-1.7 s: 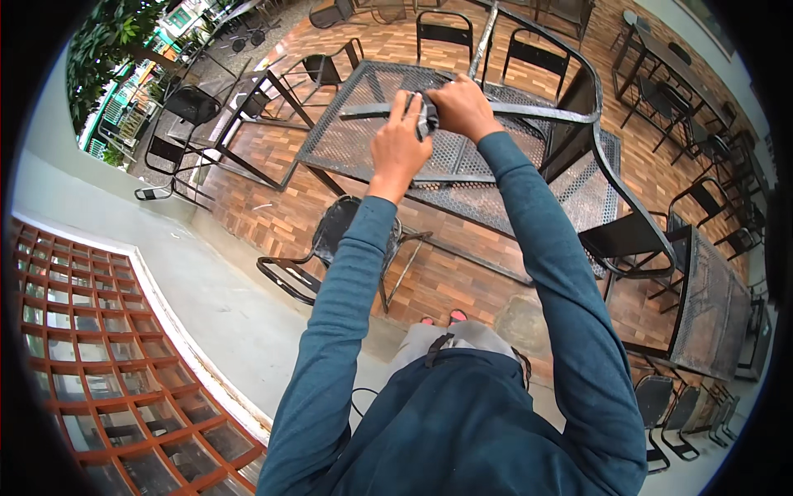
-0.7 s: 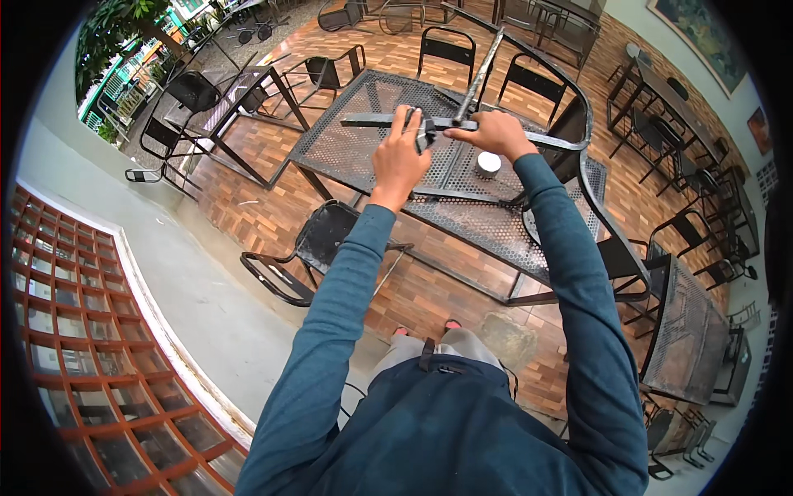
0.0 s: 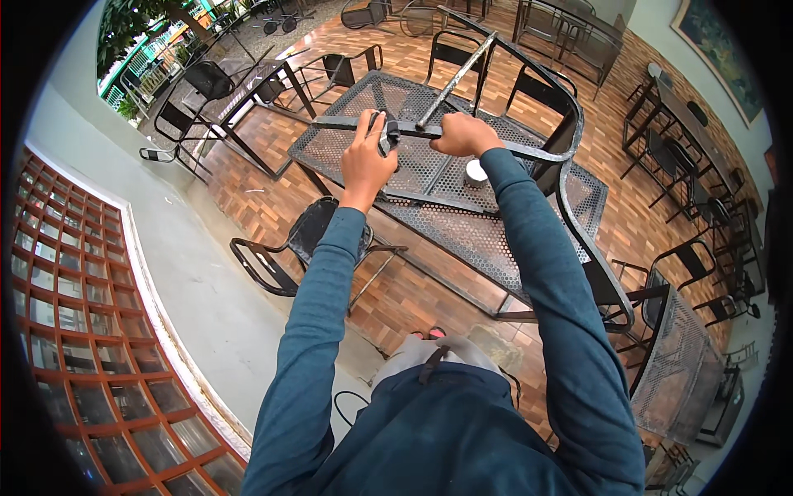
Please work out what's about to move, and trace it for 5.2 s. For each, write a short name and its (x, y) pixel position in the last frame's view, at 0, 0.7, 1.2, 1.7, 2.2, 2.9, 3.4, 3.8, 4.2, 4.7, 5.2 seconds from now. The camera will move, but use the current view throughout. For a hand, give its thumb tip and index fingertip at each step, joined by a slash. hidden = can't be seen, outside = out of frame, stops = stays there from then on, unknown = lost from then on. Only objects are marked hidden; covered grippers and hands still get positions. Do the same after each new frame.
dark grey rag: (389, 134) (389, 138) (388, 136) (390, 138) (392, 136) (392, 138) (396, 137) (396, 135) (389, 135) (394, 136) (414, 137)
left hand: (391, 150)/(383, 116) (391, 156)/(384, 120) (393, 150)/(383, 117) (394, 151)/(384, 118) (395, 147)/(384, 115) (393, 150)/(384, 118) (397, 154)/(390, 117) (396, 152)/(390, 116) (392, 152)/(386, 117) (396, 151)/(390, 116) (404, 152)/(399, 117)

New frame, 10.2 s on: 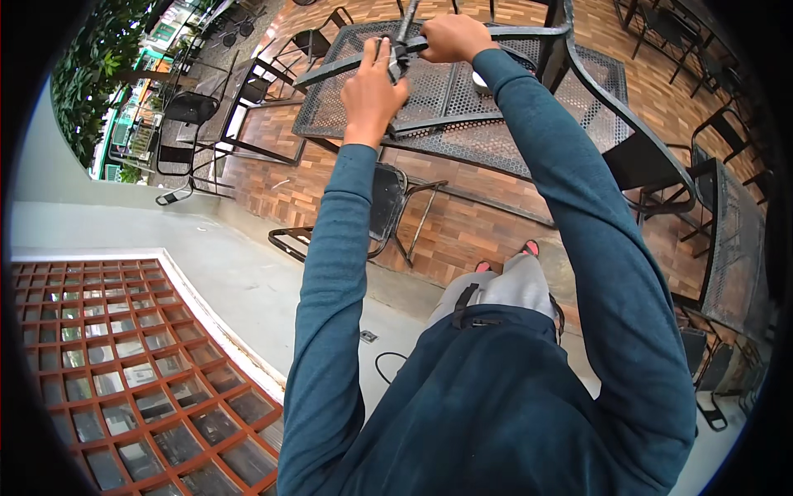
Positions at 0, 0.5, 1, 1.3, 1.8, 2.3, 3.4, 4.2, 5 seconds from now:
dark grey rag: (398, 62) (376, 67) (380, 66) (381, 60) (394, 62) (394, 64) (351, 75) (379, 69) (363, 69)
left hand: (402, 76)/(385, 40) (383, 82)/(368, 47) (383, 79)/(365, 44) (383, 75)/(366, 41) (394, 77)/(377, 41) (396, 81)/(381, 44) (360, 80)/(349, 55) (381, 77)/(367, 49) (371, 75)/(361, 47)

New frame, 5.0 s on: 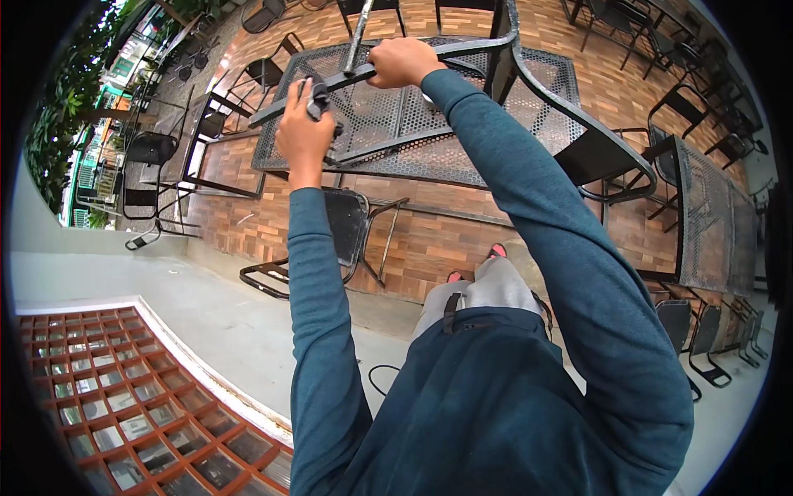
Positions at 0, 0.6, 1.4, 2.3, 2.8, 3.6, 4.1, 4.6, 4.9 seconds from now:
dark grey rag: (318, 99) (396, 79) (385, 77) (392, 75) (400, 72) (394, 75) (387, 77) (390, 74) (383, 72)
left hand: (327, 105)/(315, 76) (393, 95)/(387, 58) (392, 87)/(374, 57) (396, 79)/(380, 55) (405, 84)/(391, 55) (395, 83)/(385, 54) (390, 83)/(382, 55) (394, 80)/(384, 56) (390, 78)/(377, 55)
right hand: (374, 77)/(382, 66) (469, 57)/(482, 45) (465, 59)/(485, 48) (463, 63)/(478, 48) (466, 61)/(481, 48) (464, 62)/(477, 48) (464, 62)/(479, 48) (425, 70)/(427, 58) (423, 69)/(428, 58)

